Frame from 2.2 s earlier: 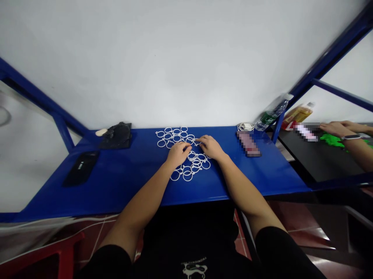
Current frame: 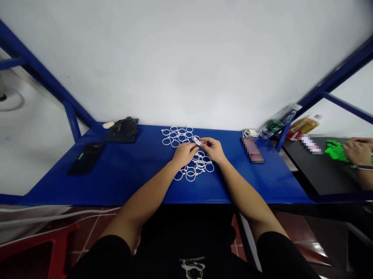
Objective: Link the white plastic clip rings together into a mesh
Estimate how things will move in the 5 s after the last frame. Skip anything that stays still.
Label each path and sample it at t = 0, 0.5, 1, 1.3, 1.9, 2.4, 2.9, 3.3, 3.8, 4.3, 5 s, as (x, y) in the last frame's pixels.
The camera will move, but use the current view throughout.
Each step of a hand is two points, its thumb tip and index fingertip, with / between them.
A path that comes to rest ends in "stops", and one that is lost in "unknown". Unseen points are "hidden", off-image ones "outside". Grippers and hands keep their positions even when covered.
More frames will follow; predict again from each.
left hand: (198, 147)/(199, 146) (197, 148)/(197, 151) (192, 145)/(194, 147) (195, 147)/(196, 148) (197, 150)/(198, 147) (197, 147)/(197, 150) (191, 146)/(191, 143) (195, 146)/(196, 146) (199, 148)/(201, 148) (183, 144)/(181, 140) (198, 149)/(201, 141)

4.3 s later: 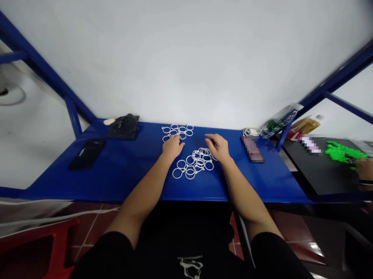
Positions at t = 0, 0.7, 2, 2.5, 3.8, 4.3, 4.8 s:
white plastic clip ring: (167, 139) (167, 139) (166, 137) (194, 145) (195, 145) hidden hidden
left hand: (183, 142)/(181, 138) (198, 147)/(201, 139) (171, 138)/(165, 132) (193, 142)/(194, 142) (195, 141)/(196, 140) (178, 140)/(181, 135) (197, 144)/(198, 144)
right hand: (206, 139)/(204, 137) (201, 141)/(199, 136) (204, 142)/(201, 141) (199, 144)/(196, 140) (201, 144)/(198, 145) stops

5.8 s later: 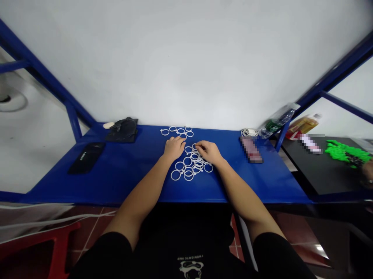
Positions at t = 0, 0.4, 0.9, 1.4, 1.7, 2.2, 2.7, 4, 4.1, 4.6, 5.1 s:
white plastic clip ring: (190, 134) (190, 134) (190, 134) (190, 134) (190, 134) (190, 134) (189, 133) (200, 144) (200, 146) (199, 145) hidden
white plastic clip ring: (188, 129) (188, 129) (188, 129) (188, 129) (188, 129) (188, 129) hidden (194, 140) (194, 141) (185, 139) (191, 143)
white plastic clip ring: (183, 137) (184, 142) (195, 146) (195, 147) (196, 149) hidden hidden hidden hidden hidden hidden
left hand: (184, 142)/(186, 139) (185, 144)/(186, 146) (199, 150)/(197, 152) (199, 152)/(197, 152) (198, 152)/(194, 155) (196, 150)/(192, 148) (196, 152)/(193, 152) (197, 144)/(198, 141) (196, 143)/(197, 142) (189, 137)/(188, 143) (194, 141)/(193, 145)
right hand: (197, 147)/(194, 147) (197, 147)/(194, 147) (197, 144)/(193, 143) (198, 145)/(197, 147) (197, 146)/(198, 149) (201, 142)/(199, 139) (185, 132)/(182, 127) (195, 144)/(195, 140) stops

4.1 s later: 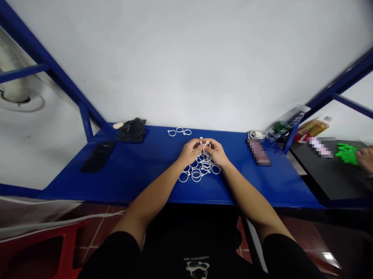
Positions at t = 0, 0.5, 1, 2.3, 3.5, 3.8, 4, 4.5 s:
white plastic clip ring: (172, 133) (172, 133) (172, 133) (172, 133) (172, 133) (172, 132) (172, 132) (185, 143)
white plastic clip ring: (201, 143) (192, 140) (198, 144) (200, 141) hidden hidden hidden hidden
left hand: (204, 144)/(204, 143) (196, 138)/(195, 145) (202, 142)/(200, 146) (201, 140)/(201, 147) (203, 146)/(202, 148) (185, 136)/(183, 131) (183, 141)/(178, 132) (186, 144)/(185, 133)
right hand: (202, 146)/(201, 142) (204, 144)/(202, 140) (203, 145)/(202, 143) (201, 151)/(202, 150) (205, 144)/(204, 147) (207, 147)/(207, 149) (204, 147)/(205, 148) (203, 148)/(202, 147)

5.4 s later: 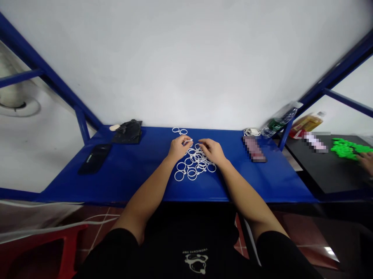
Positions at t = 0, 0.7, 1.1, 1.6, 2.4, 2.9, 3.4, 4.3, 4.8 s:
white plastic clip ring: (188, 142) (195, 147) (195, 149) hidden hidden hidden hidden hidden hidden
left hand: (191, 142)/(191, 140) (197, 143)/(198, 145) (197, 143)/(198, 146) (183, 137)/(183, 134) (182, 139)/(181, 140) (200, 144)/(200, 145) (199, 144)/(198, 146) (198, 144)/(198, 147) (195, 141)/(196, 140)

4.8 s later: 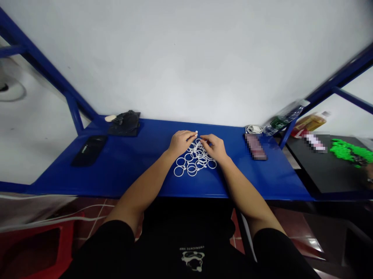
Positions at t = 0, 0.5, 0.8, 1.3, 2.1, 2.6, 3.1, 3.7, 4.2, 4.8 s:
pile of white plastic rings: (195, 159) (195, 159) (195, 159) (194, 158) (197, 156) (199, 151) (200, 149) (200, 147) (198, 143) (196, 139)
left hand: (196, 136)/(197, 135) (200, 140)/(200, 140) (198, 139)/(198, 140) (190, 146)/(194, 143) (193, 139)/(194, 138) (192, 137)/(194, 140) (188, 134)/(190, 136) (198, 159)/(198, 136) (198, 162)/(199, 139) (198, 149)/(195, 136)
right hand: (201, 141)/(199, 138) (201, 142)/(198, 143) (200, 141)/(198, 141) (191, 160)/(192, 139) (187, 161)/(185, 143) (187, 153)/(187, 143) (185, 159)/(177, 155) (205, 165)/(202, 138) (196, 150)/(201, 128) (197, 144)/(200, 134)

